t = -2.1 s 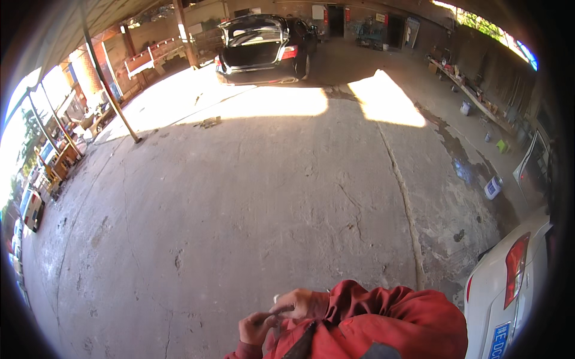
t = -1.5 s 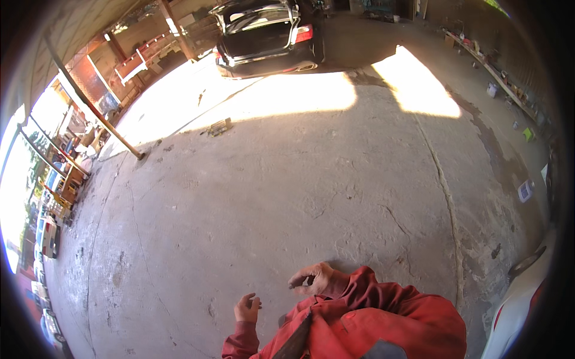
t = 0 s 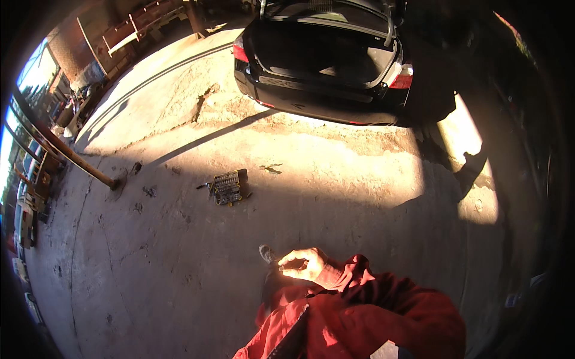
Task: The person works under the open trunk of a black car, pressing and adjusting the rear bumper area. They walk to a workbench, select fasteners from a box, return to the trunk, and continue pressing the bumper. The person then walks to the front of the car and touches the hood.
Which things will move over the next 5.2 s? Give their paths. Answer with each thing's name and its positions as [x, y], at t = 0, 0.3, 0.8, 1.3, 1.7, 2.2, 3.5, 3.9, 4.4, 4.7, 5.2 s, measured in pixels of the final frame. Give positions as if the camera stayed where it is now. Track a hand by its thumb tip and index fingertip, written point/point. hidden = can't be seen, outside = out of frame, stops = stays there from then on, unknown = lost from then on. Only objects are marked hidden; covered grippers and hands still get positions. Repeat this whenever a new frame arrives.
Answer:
small dark fasteners: [296, 264] [270, 175] [263, 98] [258, 68] [264, 66] hidden hidden hidden hidden hidden hidden
left hand: [259, 330]/[259, 331] [232, 264]/[233, 268] [209, 168]/[209, 171] [195, 143]/[195, 147] [222, 53]/[222, 51] [244, 32]/[242, 31] [245, 35]/[245, 31] [243, 30]/[241, 31] [238, 34]/[237, 33] [201, 87]/[198, 90] [179, 123]/[178, 124]
right hand: [284, 272]/[283, 265] [259, 181]/[258, 175] [255, 100]/[256, 98] [253, 67]/[254, 69] [260, 65]/[262, 66] [261, 71]/[263, 70] [260, 73]/[263, 74] [260, 71]/[264, 73] [273, 74]/[278, 77] [296, 91]/[298, 96] [233, 82]/[235, 85]

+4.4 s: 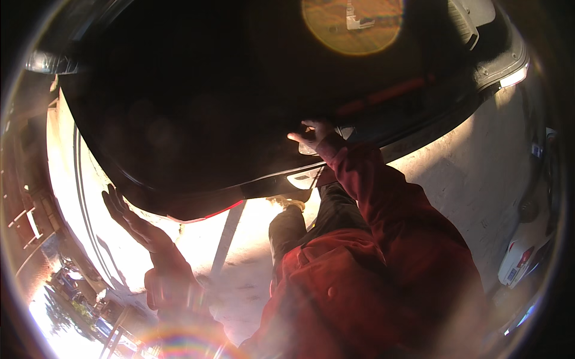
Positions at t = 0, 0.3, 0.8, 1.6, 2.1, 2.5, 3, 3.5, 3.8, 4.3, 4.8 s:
left hand: [122, 213]/[105, 190] [201, 256]/[196, 251] [222, 271]/[223, 271] [127, 203]/[132, 205] [72, 140]/[74, 142] [63, 99]/[64, 100] [62, 66]/[62, 67] [59, 36]/[60, 36] [61, 31]/[61, 32] unknown
right hand: [290, 133]/[303, 130] [381, 157]/[386, 160] [240, 218]/[248, 216] [81, 118]/[86, 117] [117, 63]/[115, 71] [91, 44]/[93, 45] [82, 13]/[83, 15] [91, 4]/[91, 5] unknown

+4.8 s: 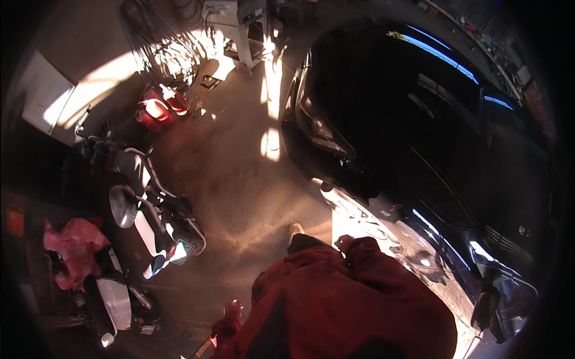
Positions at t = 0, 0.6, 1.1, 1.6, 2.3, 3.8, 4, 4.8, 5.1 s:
left hand: [239, 297]/[240, 299] [202, 211]/[201, 212] [190, 110]/[188, 113] [218, 20]/[219, 19] [232, 3]/[232, 1] [265, 90]/[269, 95] [290, 115]/[302, 122] [322, 141]/[345, 146] [357, 137]/[377, 130]
right hand: [334, 250]/[337, 245] [320, 145]/[337, 126] [312, 125]/[338, 127] [307, 85]/[318, 72] [229, 83]/[235, 93] [263, 100]/[262, 102] [248, 136]/[246, 137] [243, 209]/[240, 208] [229, 209]/[225, 208]

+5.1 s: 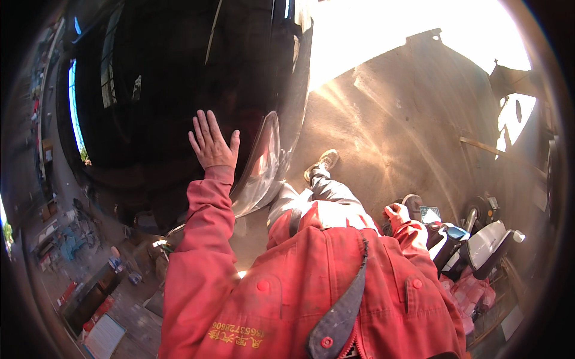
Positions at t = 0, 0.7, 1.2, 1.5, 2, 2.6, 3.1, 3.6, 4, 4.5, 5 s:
left hand: [236, 129]/[208, 111] [244, 119]/[210, 100] [260, 99]/[225, 75] [259, 97]/[224, 75] [277, 89]/[255, 57] unknown
right hand: [385, 207]/[385, 210] [385, 188]/[385, 191] [394, 210]/[394, 213] [390, 205]/[389, 208] [392, 200]/[391, 202] [396, 174]/[394, 176] [398, 184]/[397, 187] [395, 189]/[394, 194] [391, 188]/[390, 191] [389, 192]/[387, 196] [399, 179]/[397, 182]

